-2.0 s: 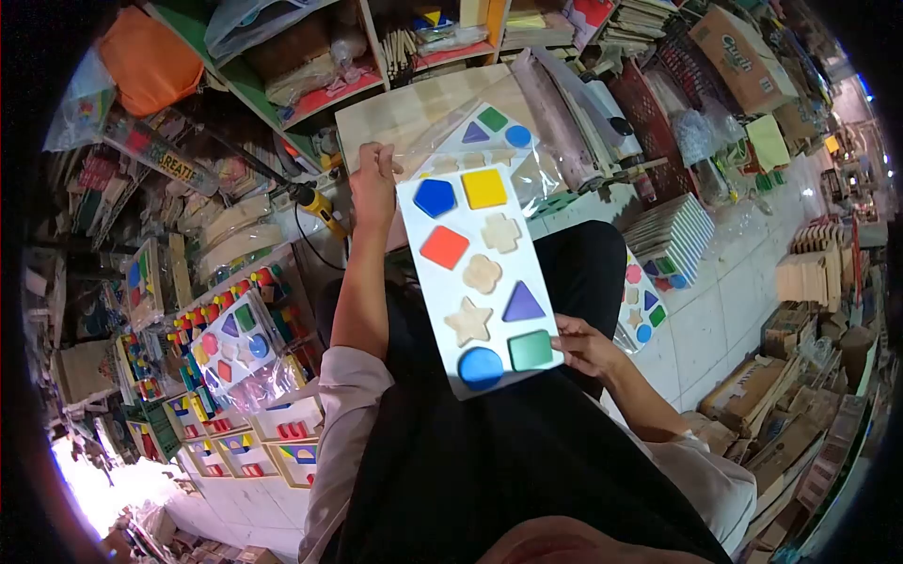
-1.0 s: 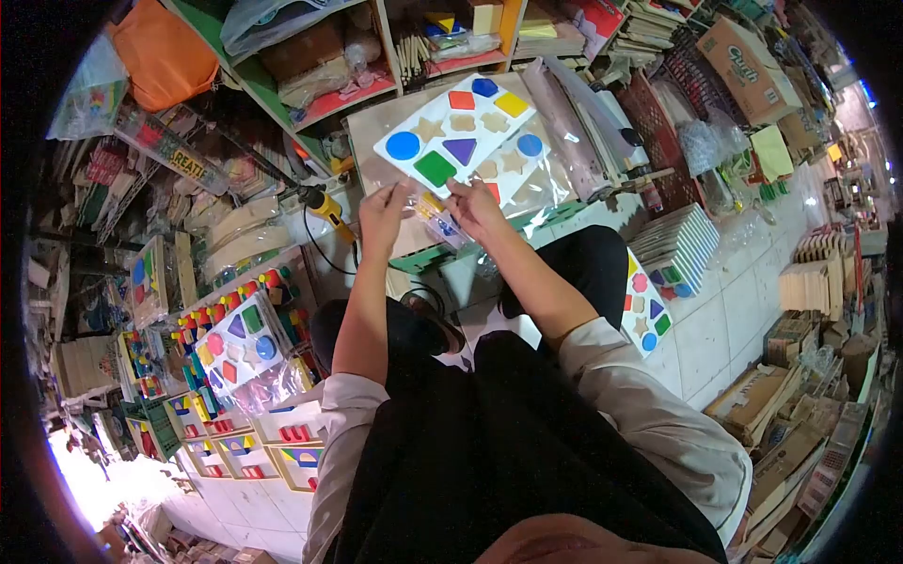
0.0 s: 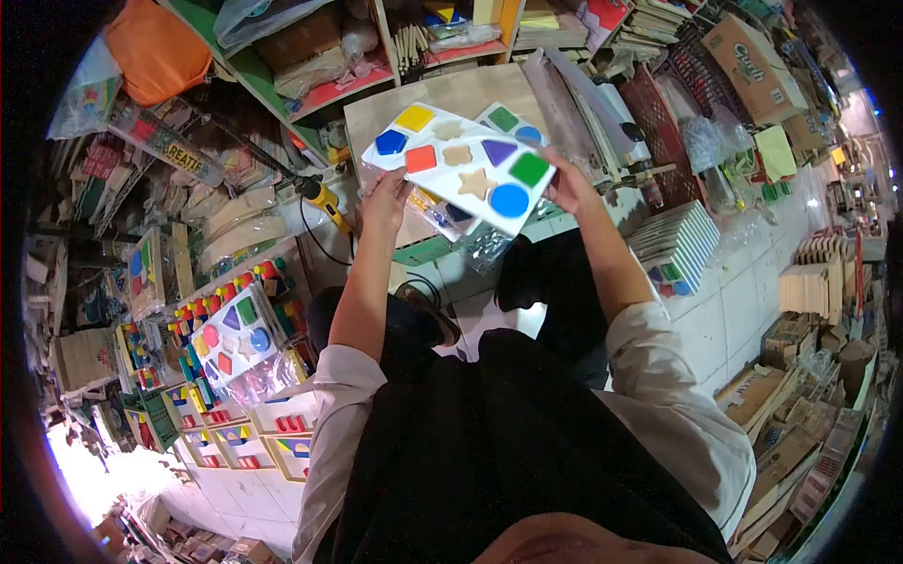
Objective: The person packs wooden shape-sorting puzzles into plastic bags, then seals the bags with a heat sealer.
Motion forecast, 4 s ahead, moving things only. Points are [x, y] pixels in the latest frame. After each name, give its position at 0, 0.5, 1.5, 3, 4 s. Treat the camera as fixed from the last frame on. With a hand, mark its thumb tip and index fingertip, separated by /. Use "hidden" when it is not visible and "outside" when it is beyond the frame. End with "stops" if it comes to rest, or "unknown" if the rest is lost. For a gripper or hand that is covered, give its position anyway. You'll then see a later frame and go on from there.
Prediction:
white shape puzzle with blue pentagon and plain cross: [460, 166] [462, 134] [426, 125] [543, 85] [539, 89]
clear plastic bag: [444, 166] [455, 145] [427, 137] [546, 99] [542, 102]
left hand: [404, 172]/[394, 172] [406, 169]/[402, 168] [382, 177]/[386, 170] [485, 125]/[485, 119] [480, 126]/[482, 124]
right hand: [544, 163]/[526, 158] [503, 171]/[498, 163] [475, 135]/[474, 134] [617, 107]/[615, 102] [611, 111]/[614, 115]

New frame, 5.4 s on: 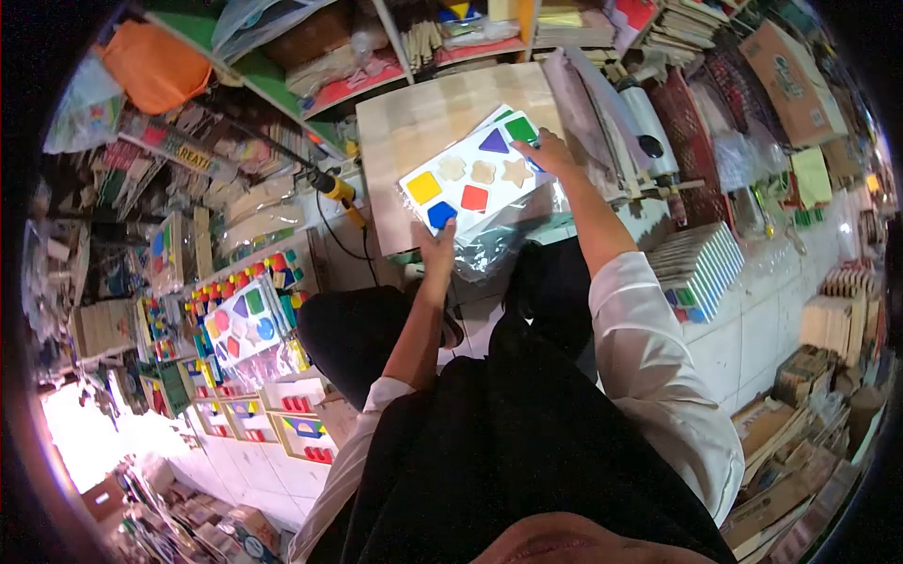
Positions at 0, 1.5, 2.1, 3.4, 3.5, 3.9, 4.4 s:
white shape puzzle with blue pentagon and plain cross: [476, 175] [452, 9] [511, 16] hidden hidden hidden hidden
wrapped white shape puzzles with blue pentagon: [477, 183] [403, 111] hidden hidden hidden hidden hidden
clear plastic bag: [484, 200] [456, 28] [518, 38] hidden hidden hidden hidden
left hand: [451, 222]/[417, 214] [399, 105]/[361, 57] [398, 106]/[414, 65] [775, 404]/[763, 386] [775, 453]/[765, 438] [827, 493]/[821, 488] unknown
right hand: [513, 144]/[541, 139] [477, 77]/[497, 34] [717, 374]/[648, 380] outside outside/[668, 563] unknown

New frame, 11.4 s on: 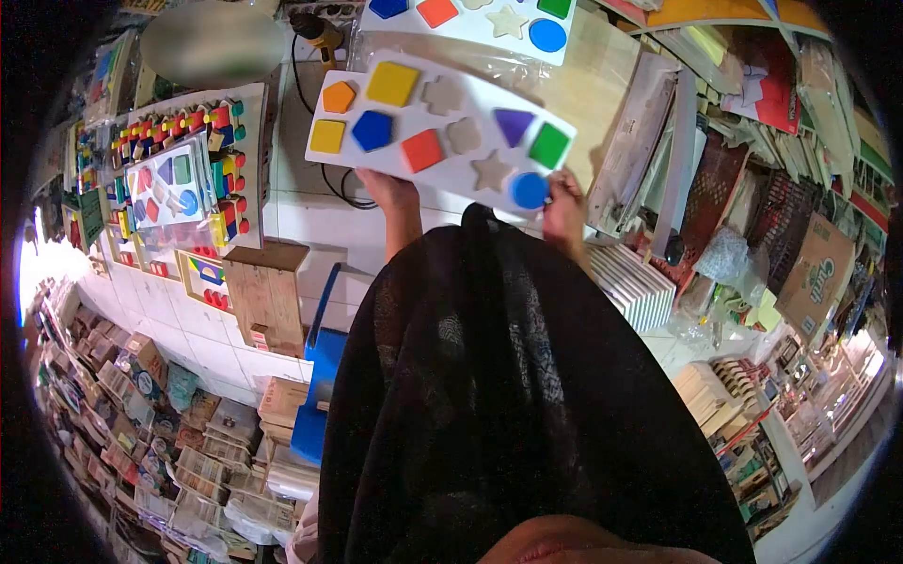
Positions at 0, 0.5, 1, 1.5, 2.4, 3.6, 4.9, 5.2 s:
white shape puzzle with blue pentagon and plain cross: [463, 134] [520, 114] [483, 120] stops
white shape puzzle with orange pentagon and plain cross: [353, 120] [398, 134] stops
white shape puzzle with blue pentagon and pink cross: hidden hidden hidden hidden outside [665, 561] outside outside
left hand: [359, 155]/[365, 141] [374, 167]/[366, 157] [417, 270]/[403, 244] [518, 542]/[521, 528] [677, 560]/[676, 555] [672, 552]/[670, 550] outside outside
right hand: [554, 173]/[552, 166] [606, 150]/[604, 140] [570, 247]/[592, 228] [534, 526]/[531, 514] outside outside outside outside

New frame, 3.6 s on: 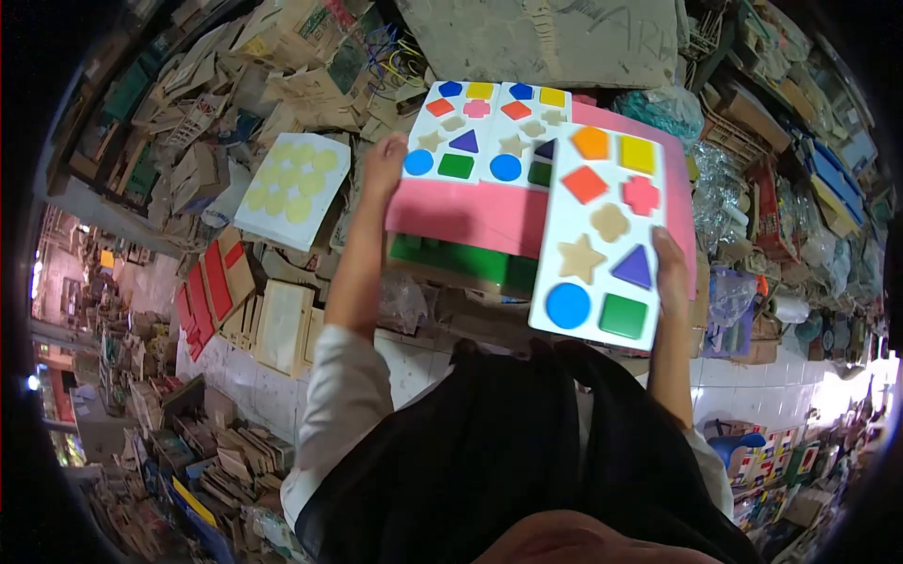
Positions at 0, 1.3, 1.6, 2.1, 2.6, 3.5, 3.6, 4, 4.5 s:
white shape puzzle with orange pentagon and pink cross: [602, 234] [705, 468] [701, 560] [705, 558] outside outside outside outside [691, 553]
white shape puzzle with blue pentagon and pink cross: [451, 131] [699, 248] [790, 356] [842, 389] [826, 474] [763, 526] [759, 526] stops
left hand: [403, 142]/[405, 143] [662, 179]/[664, 176] [796, 319]/[792, 313] [852, 369]/[849, 366] [837, 462]/[836, 459] [770, 515]/[769, 515] [764, 516]/[764, 516] stops
right hand: [658, 230]/[641, 225] [699, 507]/[704, 496] outside outside outside outside outside outside outside

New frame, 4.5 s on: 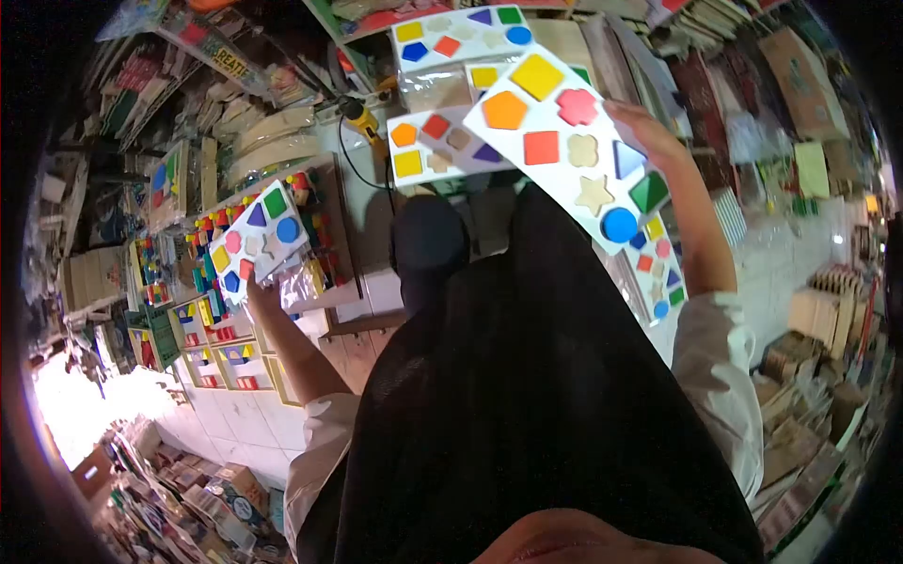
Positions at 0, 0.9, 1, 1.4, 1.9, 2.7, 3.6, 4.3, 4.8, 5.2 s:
white shape puzzle with orange pentagon and pink cross: [571, 148] [518, 291] [518, 291] [518, 291] [518, 291] [518, 291] [521, 286] [529, 263] [534, 141] [567, 76]
clear plastic bag: hidden hidden hidden hidden [639, 75] [601, 47] [505, 86] [540, 88] [532, 68] [514, 76]
left hand: [262, 268]/[254, 262] [536, 158]/[533, 137] [553, 144]/[549, 122] [594, 130]/[596, 112] [631, 127]/[632, 116] [560, 8]/[554, 0] [473, 77]/[480, 72] [530, 76]/[525, 74] [517, 57]/[510, 56] [500, 77]/[494, 71]
right hand: [611, 104]/[600, 105] [645, 141]/[642, 135] [668, 125]/[674, 126] [674, 82]/[678, 77] [652, 98]/[653, 92] [619, 94]/[621, 85] [631, 313]/[622, 317] [627, 277]/[620, 265] [630, 118]/[619, 113] [642, 95]/[634, 90]

